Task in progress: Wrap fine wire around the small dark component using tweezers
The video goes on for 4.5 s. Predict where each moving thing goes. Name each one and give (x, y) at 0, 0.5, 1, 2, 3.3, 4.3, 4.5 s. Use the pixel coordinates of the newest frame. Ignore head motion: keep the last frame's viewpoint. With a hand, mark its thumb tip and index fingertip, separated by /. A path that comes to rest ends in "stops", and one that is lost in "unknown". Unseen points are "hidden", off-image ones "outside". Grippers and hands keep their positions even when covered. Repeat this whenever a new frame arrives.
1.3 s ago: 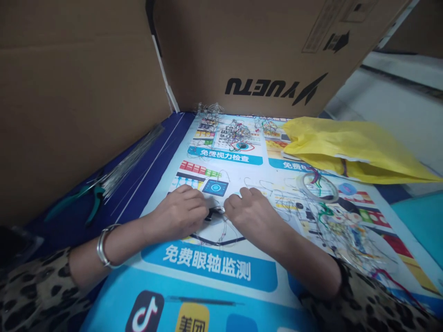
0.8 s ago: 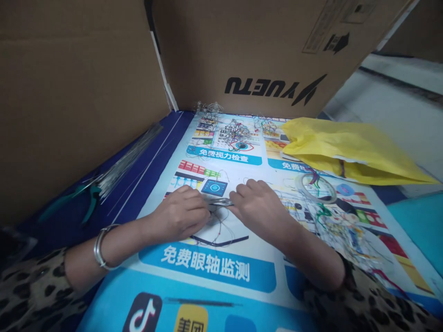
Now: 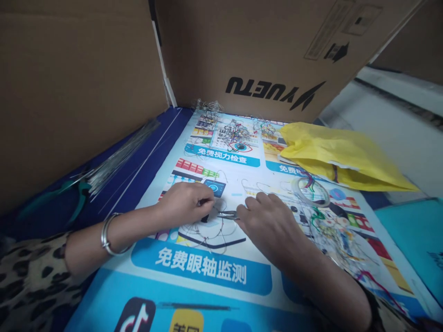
left hand: (209, 201)/(206, 209) (209, 201)/(206, 207) (212, 201)/(207, 209) (211, 203)/(211, 208) (210, 210)/(208, 213) (208, 205)/(203, 211) (208, 208)/(206, 212)

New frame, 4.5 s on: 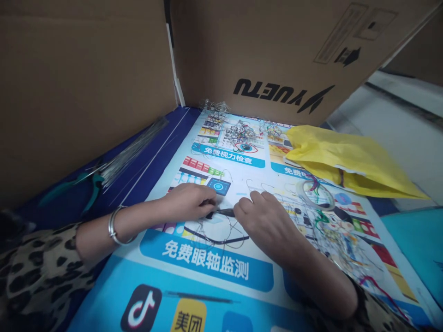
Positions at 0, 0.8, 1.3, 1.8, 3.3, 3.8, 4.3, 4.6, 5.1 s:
yellow-handled needle-nose pliers: (230, 213) (227, 217) (228, 215) (231, 211) (231, 204) (234, 206) (236, 221) stops
left hand: (213, 206)/(211, 209) (207, 197)/(206, 202) (208, 202)/(206, 207) (209, 201)/(209, 206) (209, 195)/(208, 197) (209, 197)/(211, 199) (208, 199)/(211, 200) stops
right hand: (246, 212)/(243, 217) (240, 216)/(240, 220) (240, 215)/(240, 220) (237, 216)/(241, 218) (238, 209)/(239, 209) (234, 210)/(242, 213) (229, 214)/(229, 236) (227, 215)/(230, 237) (225, 215)/(229, 236)

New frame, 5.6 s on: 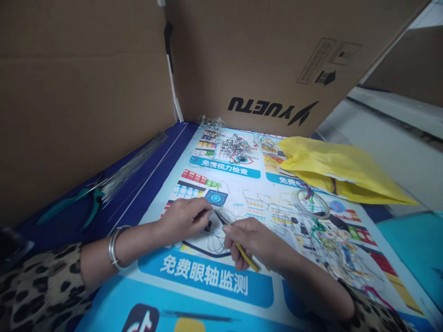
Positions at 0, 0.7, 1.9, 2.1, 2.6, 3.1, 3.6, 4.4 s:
yellow-handled needle-nose pliers: (232, 233) (232, 233) (231, 231) (229, 230) (228, 229) (231, 225) (235, 213) (236, 225)
right hand: (223, 226)/(228, 249) (221, 227)/(227, 248) (223, 231)/(232, 252) (224, 233)/(234, 253) (225, 232)/(238, 252) (228, 229)/(239, 248) (234, 220)/(240, 221) (250, 226)/(249, 232)

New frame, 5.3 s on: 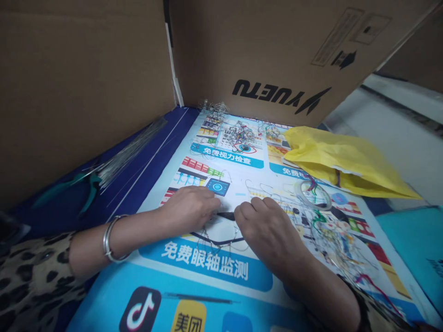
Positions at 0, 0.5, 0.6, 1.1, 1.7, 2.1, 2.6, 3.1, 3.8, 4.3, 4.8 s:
right hand: (247, 217)/(244, 223) (245, 215)/(243, 220) (245, 214)/(244, 220) (243, 213)/(244, 216) (241, 214)/(241, 219) (243, 215)/(242, 219) (240, 215)/(240, 217) (243, 216)/(242, 220) (243, 214)/(245, 217) (239, 218)/(246, 219) (235, 222)/(244, 221)

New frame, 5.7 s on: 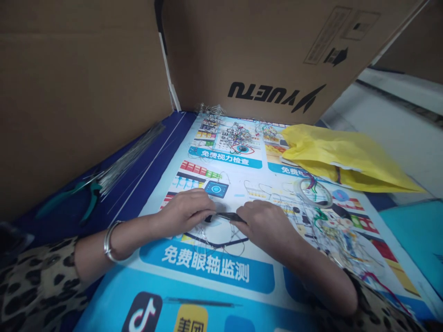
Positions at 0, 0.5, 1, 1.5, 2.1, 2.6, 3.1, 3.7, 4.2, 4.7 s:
yellow-handled needle-nose pliers: (234, 217) (234, 218) (234, 213) (231, 208) (234, 212) (232, 214) (231, 217) stops
thin silver wire craft piece: (208, 231) (209, 231) (208, 226) (207, 219) (206, 224) (209, 230) (210, 233) stops
left hand: (213, 212)/(214, 216) (214, 211)/(215, 216) (211, 206)/(211, 202) (205, 198)/(207, 197) (206, 201)/(210, 203) (208, 209)/(215, 210) (210, 217)/(215, 216) stops
right hand: (233, 222)/(243, 222) (232, 223)/(242, 222) (234, 219)/(241, 215) (230, 214)/(237, 211) (231, 222)/(240, 213) (234, 223)/(245, 217) (231, 229)/(242, 219) stops

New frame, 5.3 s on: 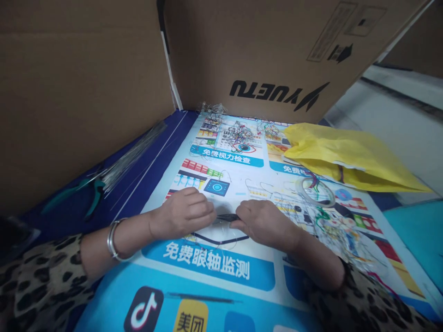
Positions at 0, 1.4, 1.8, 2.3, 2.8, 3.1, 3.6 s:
yellow-handled needle-nose pliers: (232, 218) (243, 206) (244, 201) (235, 211) stops
thin silver wire craft piece: (210, 231) (213, 223) stops
left hand: (209, 217)/(215, 217) (210, 206)/(216, 210) (208, 203)/(213, 206) (206, 209)/(215, 211) (206, 209)/(214, 209) (206, 209)/(215, 210) (206, 203)/(212, 205)
right hand: (232, 226)/(240, 221) (246, 214)/(241, 212) (242, 207)/(234, 193) (240, 215)/(245, 213) stops

